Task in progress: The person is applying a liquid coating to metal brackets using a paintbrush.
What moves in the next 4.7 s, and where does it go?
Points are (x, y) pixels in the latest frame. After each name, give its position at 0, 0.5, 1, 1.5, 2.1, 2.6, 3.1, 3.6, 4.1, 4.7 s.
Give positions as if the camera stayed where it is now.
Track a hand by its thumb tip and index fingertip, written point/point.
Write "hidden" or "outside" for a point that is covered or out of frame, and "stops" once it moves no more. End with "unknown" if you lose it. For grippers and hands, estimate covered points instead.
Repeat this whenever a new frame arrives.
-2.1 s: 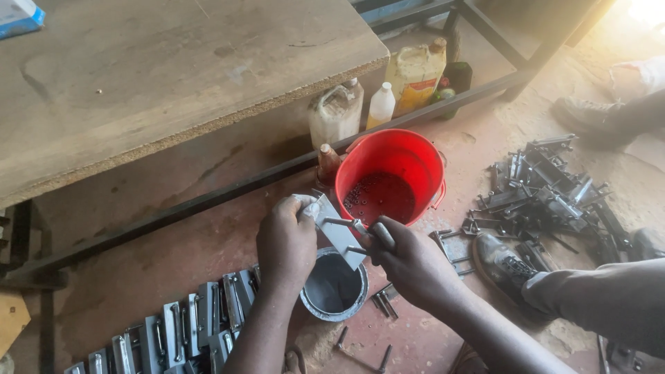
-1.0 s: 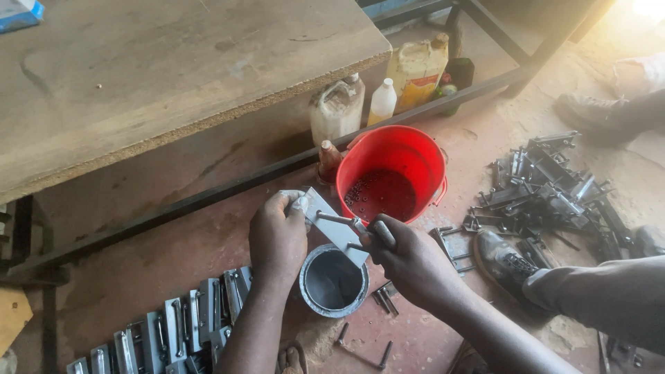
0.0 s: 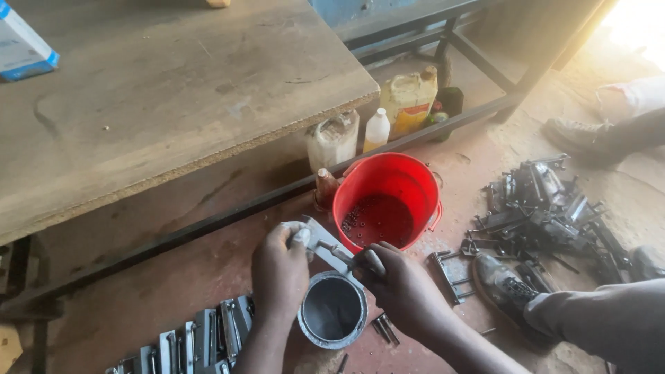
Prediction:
paintbrush coated in gray paint: (359, 262) (381, 263) (389, 245) (386, 286) (375, 301) (364, 326) (368, 315) (416, 243) (364, 258) (361, 253)
gray metal angle bracket with studs: (330, 249) (340, 248) (358, 261) (366, 314) (354, 306) (348, 304) (344, 285) (306, 248) (267, 243) (274, 239)
left hand: (302, 238)/(312, 231) (312, 237)/(322, 229) (329, 243)/(342, 239) (370, 297)/(377, 299) (361, 312)/(365, 304) (364, 320)/(376, 288) (366, 310)/(348, 273) (328, 261)/(288, 233) (287, 252)/(248, 238) (299, 250)/(257, 238)
right hand: (353, 270)/(361, 277) (366, 271)/(378, 248) (376, 253)/(384, 249) (397, 274)/(373, 270) (379, 292)/(372, 291) (364, 309)/(346, 309) (370, 305)/(365, 306) (413, 205)/(422, 239) (375, 246)/(371, 248) (360, 242)/(371, 255)

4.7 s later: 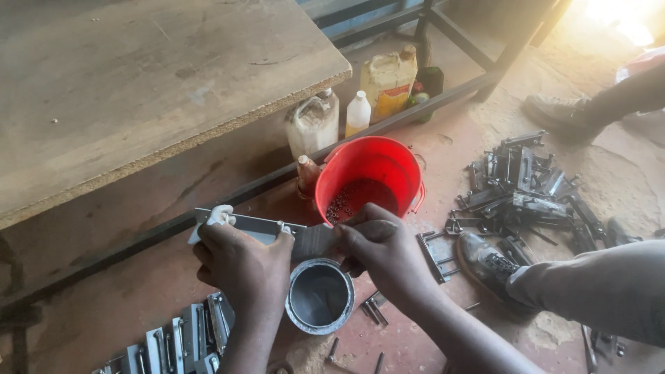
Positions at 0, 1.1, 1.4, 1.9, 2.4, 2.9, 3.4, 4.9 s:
paintbrush coated in gray paint: (338, 238) (344, 229) (327, 236) (343, 232) (348, 223) (380, 191) (348, 197) (342, 199)
gray metal angle bracket with studs: (249, 229) (246, 233) (250, 237) (254, 238) (260, 241) (255, 219) (247, 204) (281, 228)
left hand: (277, 238)/(231, 229) (265, 232)/(214, 218) (271, 230)/(214, 222) (274, 230)/(221, 229) (278, 230)/(223, 227) (263, 221)/(216, 209) (226, 212)/(228, 202) (258, 224)/(259, 222)
right hand: (336, 226)/(348, 239) (342, 221)/(354, 236) (330, 240)/(328, 230) (344, 241)/(340, 234) (348, 228)/(349, 227) (394, 181)/(391, 184) (355, 201)/(347, 189) (350, 196)/(339, 195)

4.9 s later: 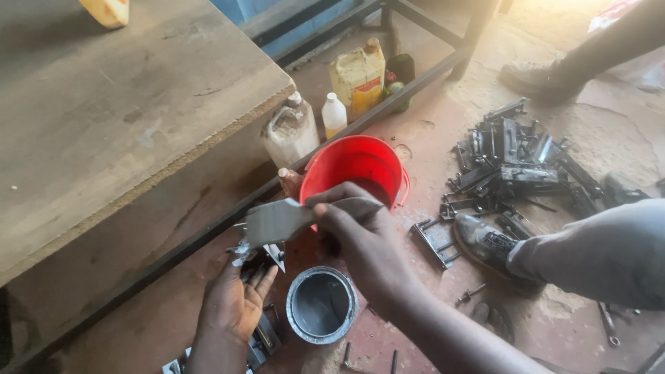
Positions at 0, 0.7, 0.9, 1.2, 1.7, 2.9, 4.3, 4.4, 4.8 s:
paintbrush coated in gray paint: (303, 216) (351, 192) (345, 197) (327, 214) (312, 241) (397, 237) hidden hidden (396, 259)
gray metal angle bracket with studs: (266, 247) (249, 255) (245, 257) (254, 254) (250, 272) (252, 259) (268, 252) (269, 248) (265, 233)
U-shaped metal strip with two bolts: (369, 367) (369, 367) (369, 367) (369, 367) (369, 367) (369, 367) hidden hidden (370, 278)
left hand: (240, 249)/(244, 246) (260, 253)/(219, 250) (263, 261)/(221, 255) (275, 264)/(220, 231) (263, 262)/(212, 259) (261, 265)/(211, 249) (279, 279)/(246, 226) (281, 275)/(245, 221) (275, 271)/(232, 209)
right hand: (311, 213)/(301, 212) (362, 179)/(350, 186) (355, 184)/(345, 197) (335, 199)/(325, 216) (312, 240)/(306, 238) (378, 215)/(375, 221) unknown

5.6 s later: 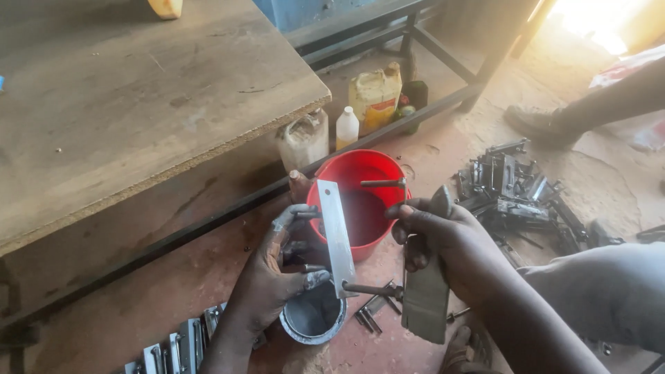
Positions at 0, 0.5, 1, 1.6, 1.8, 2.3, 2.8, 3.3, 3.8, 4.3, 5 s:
paintbrush coated in gray paint: (430, 268) (417, 270) (416, 274) (405, 275) (404, 272) (406, 272) (407, 271) (400, 277) (393, 286) (387, 286) (397, 274)
gray metal angle bracket with studs: (336, 239) (340, 249) (344, 253) (341, 250) (339, 249) (337, 249) (336, 251) (339, 257) (339, 246) (336, 244) (352, 239)
U-shaped metal strip with two bolts: (401, 239) (384, 248) (383, 252) (373, 250) (370, 249) (367, 247) (368, 249) (350, 255) (349, 246) (347, 244) (355, 240)
left hand: (324, 276)/(315, 214) (322, 289)/(322, 218) (334, 292)/(327, 218) (328, 288)/(321, 217) (325, 289)/(319, 216) (323, 289)/(318, 216) (328, 289)/(318, 217) (337, 292)/(325, 224) (335, 286)/(318, 214) (328, 286)/(315, 212) (316, 285)/(302, 209)
right hand: (403, 211)/(391, 215) (381, 222)/(372, 230) (374, 227)/(376, 244) (366, 229)/(364, 231) (367, 228)/(369, 229) (367, 231)/(365, 227) (366, 233)/(367, 234) (351, 241)/(352, 245) (351, 234)/(343, 249) (348, 235)/(349, 255) (349, 242)/(342, 241)

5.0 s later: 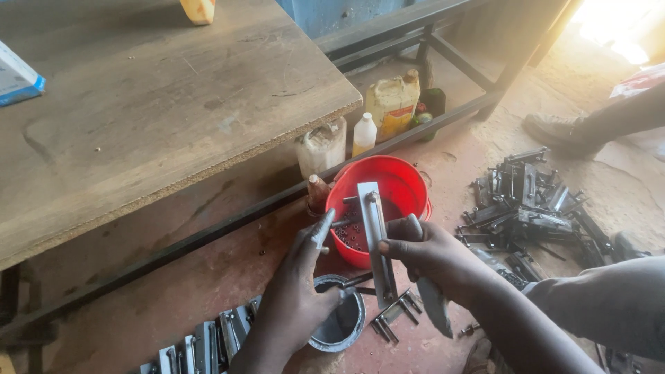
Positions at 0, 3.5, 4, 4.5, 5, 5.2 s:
paintbrush coated in gray paint: (428, 280) outside outside outside (397, 338) (399, 346)
gray metal angle bracket with studs: (374, 244) hidden outside outside hidden hidden
U-shaped metal strip with two bolts: (380, 245) hidden outside outside hidden hidden
right hand: (379, 247)/(370, 245) outside outside outside (387, 340)/(397, 348) (382, 322)/(386, 329)

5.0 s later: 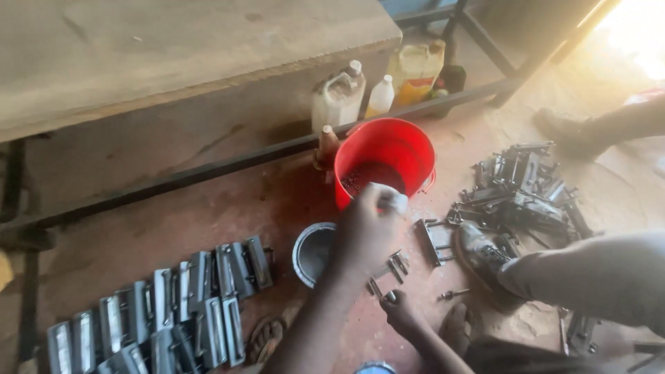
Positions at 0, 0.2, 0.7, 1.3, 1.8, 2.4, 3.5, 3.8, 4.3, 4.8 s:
paintbrush coated in gray paint: (393, 301) (392, 310) (390, 329) (385, 304) (355, 237) (338, 272) (383, 231) (374, 202) (397, 194) (393, 190)
shiny metal angle bracket with holes: (386, 270) (390, 273) (402, 278) (427, 246) (338, 172) (317, 171) (302, 196) (330, 207) (321, 196) (320, 196)
left hand: (391, 201)/(390, 203) (410, 185)/(409, 191) (379, 197)/(380, 209) (374, 200)/(367, 223) (321, 189)/(331, 195) (304, 179)/(307, 179) (274, 191)/(271, 191) (302, 197)/(312, 201) (294, 187)/(304, 192) (294, 189)/(304, 192)
right hand: (383, 302)/(391, 310) (379, 288)/(382, 295) (389, 297)/(386, 305) (412, 270)/(411, 270) (347, 222)/(336, 233) (328, 274)/(328, 267) (407, 213)/(396, 229) (392, 197)/(392, 198) (408, 187)/(406, 190) (407, 181)/(409, 183)

